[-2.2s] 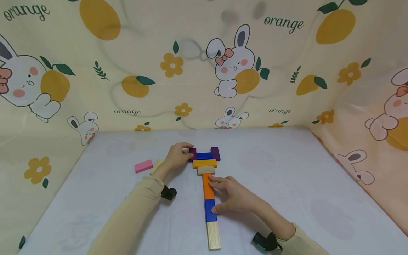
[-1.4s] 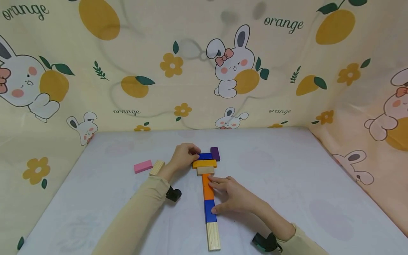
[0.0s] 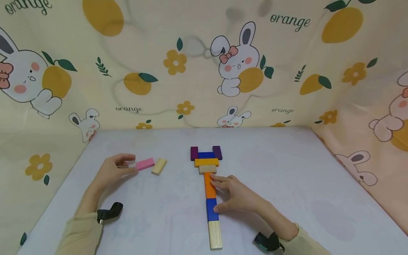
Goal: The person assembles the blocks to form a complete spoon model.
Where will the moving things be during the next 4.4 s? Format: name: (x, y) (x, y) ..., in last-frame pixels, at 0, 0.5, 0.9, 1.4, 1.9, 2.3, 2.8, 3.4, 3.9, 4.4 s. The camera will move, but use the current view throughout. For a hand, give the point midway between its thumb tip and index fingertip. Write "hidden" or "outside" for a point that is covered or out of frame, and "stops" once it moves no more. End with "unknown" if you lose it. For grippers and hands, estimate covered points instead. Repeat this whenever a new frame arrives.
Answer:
pink rectangular block: (145, 164) (145, 164) (144, 164) (145, 164) (144, 161) (140, 153) (147, 151) (168, 153) (189, 151) (198, 147)
left hand: (140, 163) (141, 165) (143, 165) (144, 165) (143, 163) (138, 156) (144, 153) (167, 154) (188, 152) (198, 147)

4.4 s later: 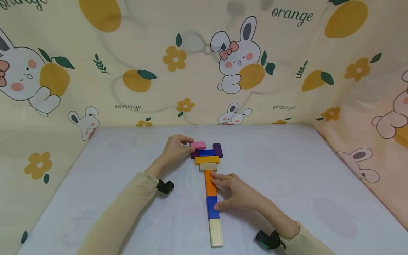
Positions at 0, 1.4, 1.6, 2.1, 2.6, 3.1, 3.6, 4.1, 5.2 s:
pink rectangular block: (198, 145) (206, 146) stops
left hand: (198, 145) (206, 143) (206, 144) (205, 145) (201, 143) (172, 148) (162, 156) (162, 158) (162, 163)

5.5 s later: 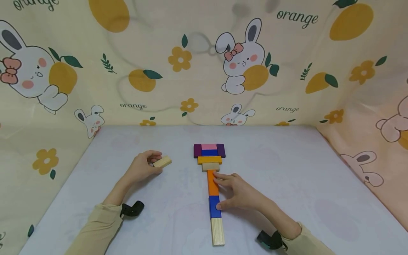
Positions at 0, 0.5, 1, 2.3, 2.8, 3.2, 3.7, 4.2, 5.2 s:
natural wooden block: (163, 163) (162, 162) (163, 162) (202, 140) (206, 141) stops
left hand: (165, 162) (165, 162) (165, 161) (204, 139) (210, 140) (211, 139) (210, 138) (209, 138) (198, 141)

